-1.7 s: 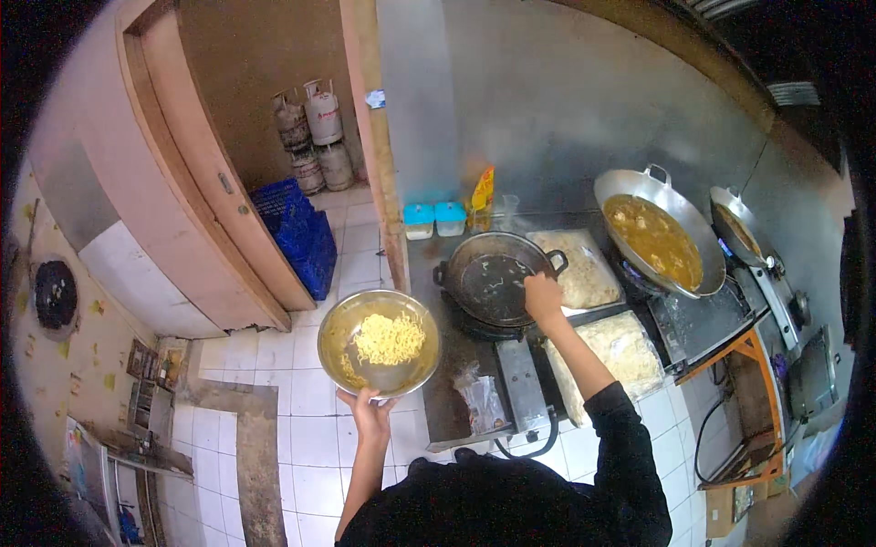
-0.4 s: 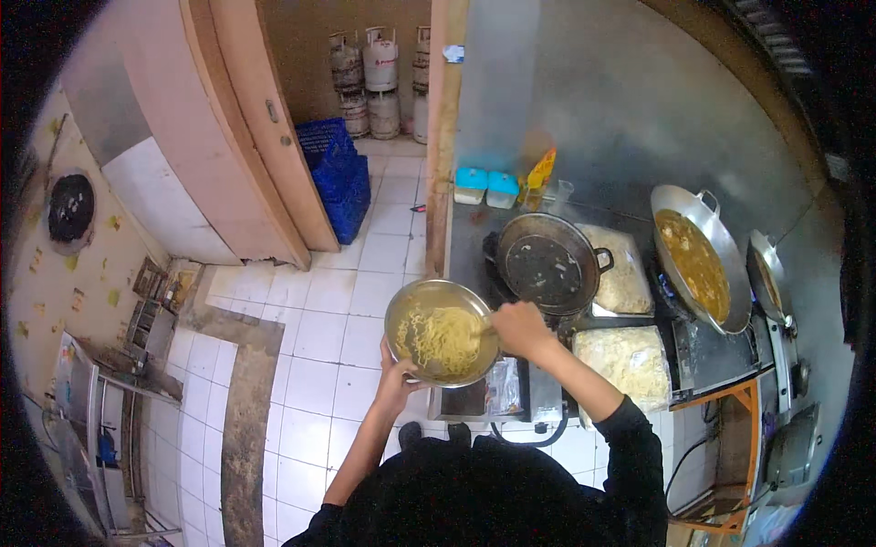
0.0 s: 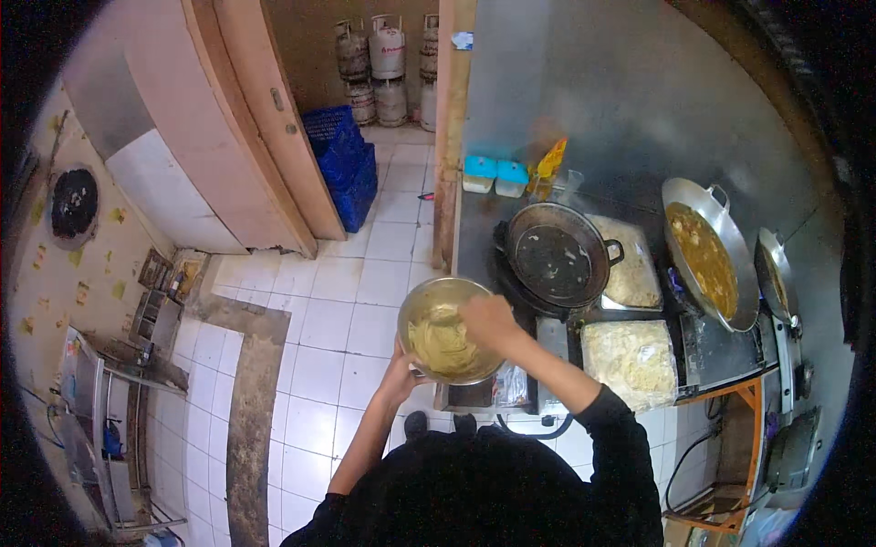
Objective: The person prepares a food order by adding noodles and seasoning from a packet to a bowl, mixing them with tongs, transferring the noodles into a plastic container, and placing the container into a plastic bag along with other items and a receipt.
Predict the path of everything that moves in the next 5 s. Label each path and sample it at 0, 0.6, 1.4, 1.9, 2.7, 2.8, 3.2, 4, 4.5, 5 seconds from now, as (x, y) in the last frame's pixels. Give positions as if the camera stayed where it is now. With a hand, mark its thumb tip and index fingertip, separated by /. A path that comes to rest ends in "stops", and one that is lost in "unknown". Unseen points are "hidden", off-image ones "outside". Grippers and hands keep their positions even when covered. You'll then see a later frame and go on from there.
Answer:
steel bowl of noodles: (453, 331) (453, 352) (454, 354) (457, 353) (459, 353) (458, 355) (457, 350) (451, 348) stops
metal tongs: (484, 335) (481, 349) (484, 351) (472, 353) hidden hidden hidden (498, 365) (505, 368) hidden
left hand: (419, 360)/(404, 329) (416, 375)/(410, 350) (418, 377)/(410, 347) (421, 379)/(413, 347) (422, 373)/(413, 338) (419, 373)/(411, 336) (422, 370)/(417, 334) (412, 370)/(407, 333) (406, 369)/(396, 333) (409, 376)/(395, 344)
right hand: (474, 321)/(475, 321) (497, 347)/(497, 343) (506, 353)/(506, 344) (471, 327)/(478, 323) (461, 376)/(461, 377) (468, 342)/(468, 340) (488, 337)/(495, 326) (516, 354)/(520, 346) (519, 375)/(526, 367) (500, 381)/(505, 374)

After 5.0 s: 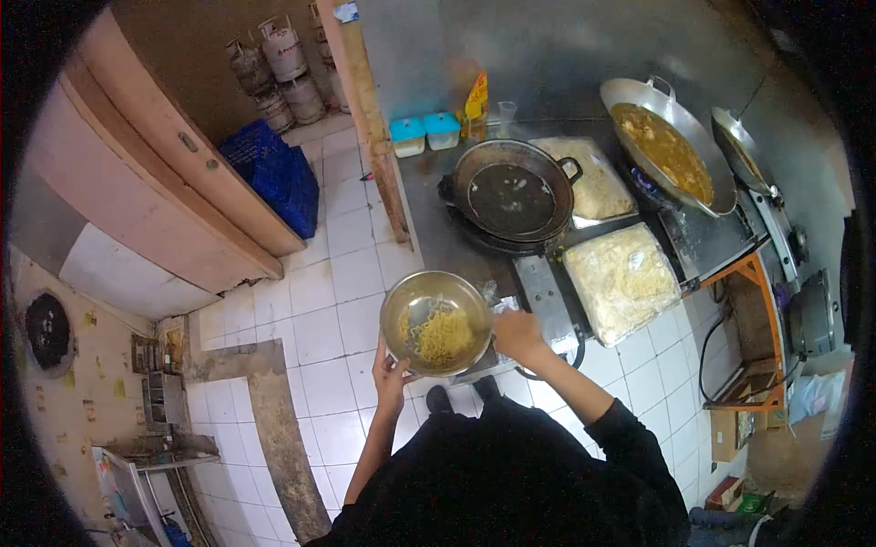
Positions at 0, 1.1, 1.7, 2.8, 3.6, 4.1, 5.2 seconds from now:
steel bowl of noodles: (437, 323) (432, 327) (437, 333) (425, 333) (392, 336) (526, 387) (700, 399)
metal tongs: hidden hidden hidden (455, 370) (419, 373) (505, 415) (683, 418)
instant noodle packet: (505, 313) (505, 313) (505, 313) (505, 313) (534, 334) (574, 514) (703, 527)
left hand: (408, 363)/(382, 335) (402, 362)/(383, 330) (405, 367)/(386, 333) (390, 362)/(373, 335) (348, 376)/(334, 344) (449, 377)/(470, 327) (676, 392)/(677, 379)
right hand: (499, 337)/(501, 328) (461, 355)/(458, 351) (448, 342)/(449, 339) (466, 376)/(469, 374) (513, 354)/(516, 338) (550, 491)/(557, 485) (669, 521)/(680, 518)

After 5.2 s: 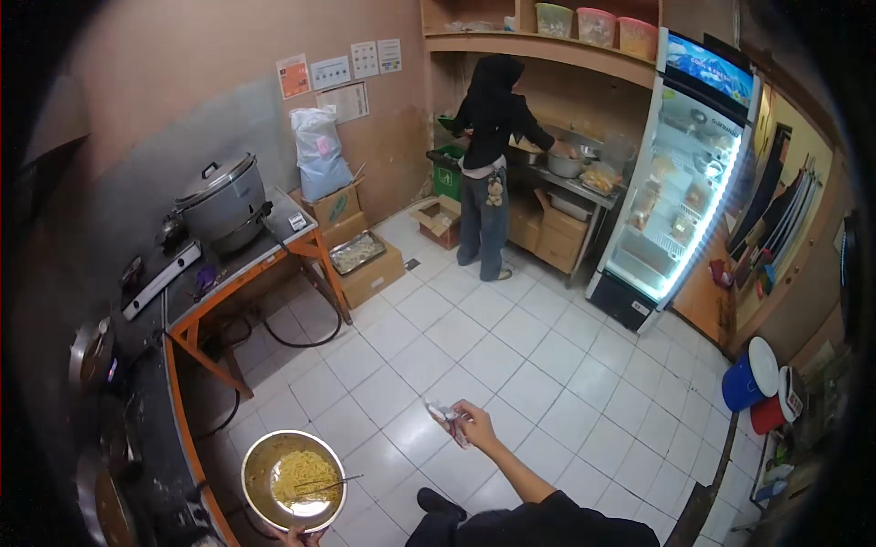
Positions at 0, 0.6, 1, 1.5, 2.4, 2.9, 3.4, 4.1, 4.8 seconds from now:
steel bowl of noodles: (293, 483) (200, 350) (174, 326) (172, 304) stops
metal tongs: (326, 484) (223, 358) (192, 325) (180, 298) stops
instant noodle packet: (446, 421) (338, 296) (236, 280) (198, 266) (176, 286) (213, 293) (224, 280) (205, 278) (211, 268)
silver and yellow seasoning sachet: hidden hidden hidden hidden hidden (202, 253) (216, 259) (208, 278) (199, 297)
left hand: (297, 525)/(287, 516) (205, 387)/(190, 390) (186, 350)/(171, 364) (181, 322)/(177, 338) (176, 315)/(182, 308) (212, 302)/(211, 307) (225, 283)/(218, 289) (193, 325)/(201, 323) (195, 304)/(196, 303)
right hand: (461, 421)/(453, 405) (349, 298)/(346, 285) (249, 280)/(242, 267) (212, 269)/(203, 263) (178, 279)/(177, 277) (202, 251)/(205, 251) (221, 260)/(215, 254) (200, 281)/(201, 281) (190, 291)/(195, 289)

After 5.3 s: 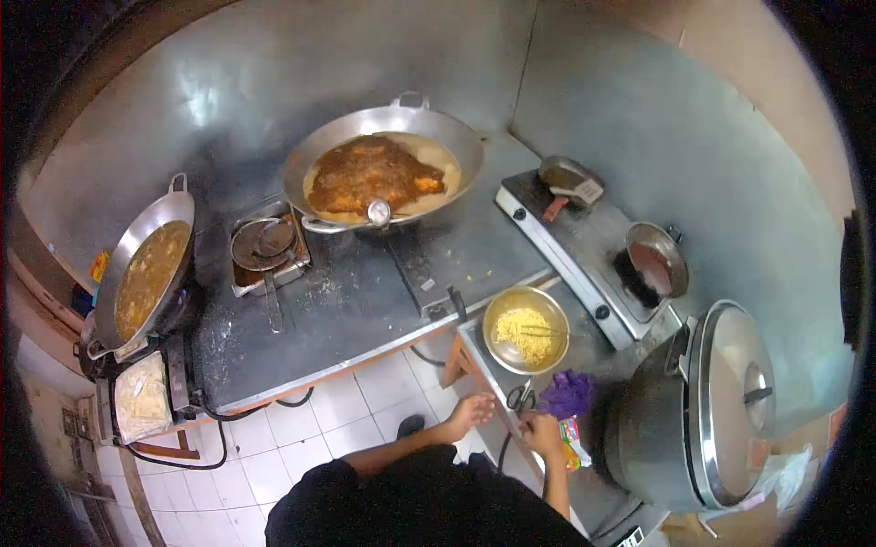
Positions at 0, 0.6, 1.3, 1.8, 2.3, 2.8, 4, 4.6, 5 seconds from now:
silver and yellow seasoning sachet: (512, 421) (487, 426) (512, 389) (501, 376) (538, 381) (536, 387) (535, 406) (525, 401) (515, 386)
black-handled scissors: (523, 394) (523, 394) (533, 405) (534, 420) (544, 433) (543, 430) (545, 418) (538, 421) (551, 387)
left hand: (484, 397)/(492, 396) (487, 418)/(496, 415) (512, 404)/(508, 381) (508, 392)/(503, 374) (537, 400)/(534, 377) (536, 407)/(537, 378) (522, 419)/(541, 398) (515, 412)/(534, 398) (508, 396)/(522, 388)
right hand: (525, 422)/(525, 425) (507, 417)/(510, 416) (537, 413)/(546, 414) (529, 423)/(531, 429) (524, 442)/(540, 451) (525, 439)/(537, 456) (532, 419)/(533, 438) (537, 413)/(534, 426) (537, 397)/(545, 410)

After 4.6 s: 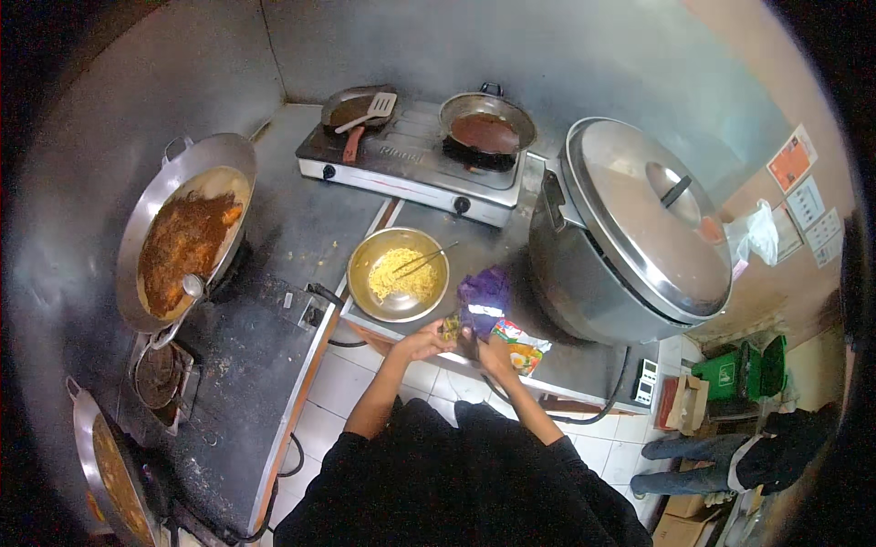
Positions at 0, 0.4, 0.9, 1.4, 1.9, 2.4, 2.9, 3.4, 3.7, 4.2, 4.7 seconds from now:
instant noodle packet: (523, 347) (523, 347) (523, 347) (523, 347) (523, 347) (523, 347) (523, 347) (523, 347) (513, 345) (504, 342) (526, 351)
silver and yellow seasoning sachet: (450, 330) (424, 332) (407, 284) (409, 285) (401, 287) (397, 288) (395, 283) (410, 273) (473, 304) (462, 309) (462, 309)
black-handled scissors: (474, 342) (460, 306) stops
left hand: (449, 346)/(457, 321) (424, 346)/(433, 328) (398, 293)/(404, 269) (400, 291)/(401, 281) (397, 292)/(396, 287) (395, 292)/(392, 288) (389, 284)/(387, 283) (391, 277)/(389, 279) (452, 314)/(455, 316) (477, 346)/(470, 340) (501, 348)/(503, 340)
right hand: (467, 334)/(476, 344) (457, 321)/(474, 326) (416, 276)/(417, 269) (428, 280)/(428, 277) (419, 284)/(413, 277) (406, 288)/(409, 283) (399, 288)/(408, 281) (446, 301)/(450, 293) (534, 362)/(533, 361) (504, 352)/(521, 342) (562, 360)/(563, 363)

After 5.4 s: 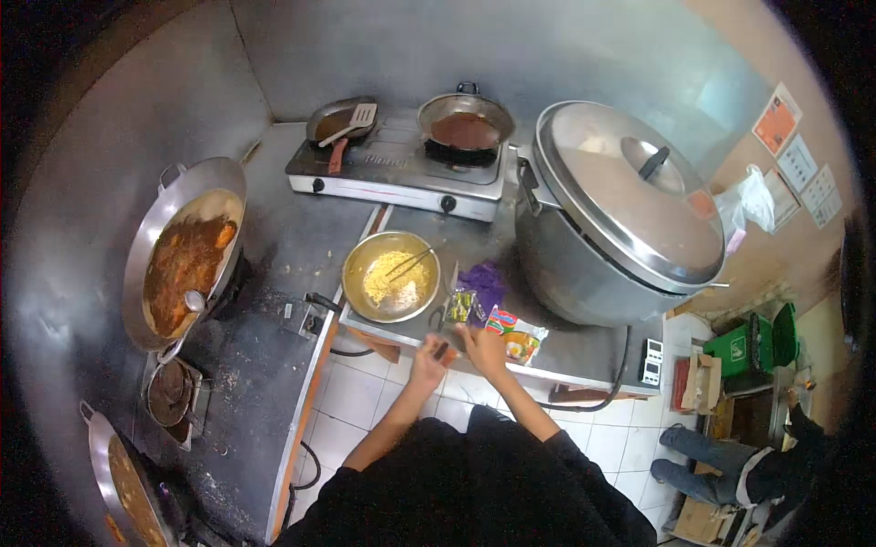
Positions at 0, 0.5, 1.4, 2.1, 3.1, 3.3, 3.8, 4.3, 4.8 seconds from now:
silver and yellow seasoning sachet: (460, 305) (460, 301) (458, 296) (506, 334) (534, 341) stops
black-handled scissors: (445, 305) (445, 305) (445, 305) (445, 305) (475, 322) (504, 347) (511, 350) (519, 351) (524, 362)
clear oil and sauce sachet: (445, 351) (420, 340) (430, 344) (437, 348) (430, 324) (460, 317) (487, 316) (499, 321) (505, 331)
left hand: (426, 335)/(436, 338) (427, 338)/(423, 334) (440, 347)/(434, 343) (444, 350)/(435, 344) (442, 332)/(432, 317) (468, 327)/(459, 307) (498, 336)/(492, 308) (508, 336)/(508, 312) (505, 319)/(512, 315)
right hand: (459, 334)/(466, 337) (470, 312)/(471, 294) (461, 305)/(460, 290) (512, 326)/(514, 323) (478, 344)/(491, 345) (491, 371)/(506, 364) (504, 378)/(534, 372) (512, 380)/(533, 370) (509, 384)/(534, 380)

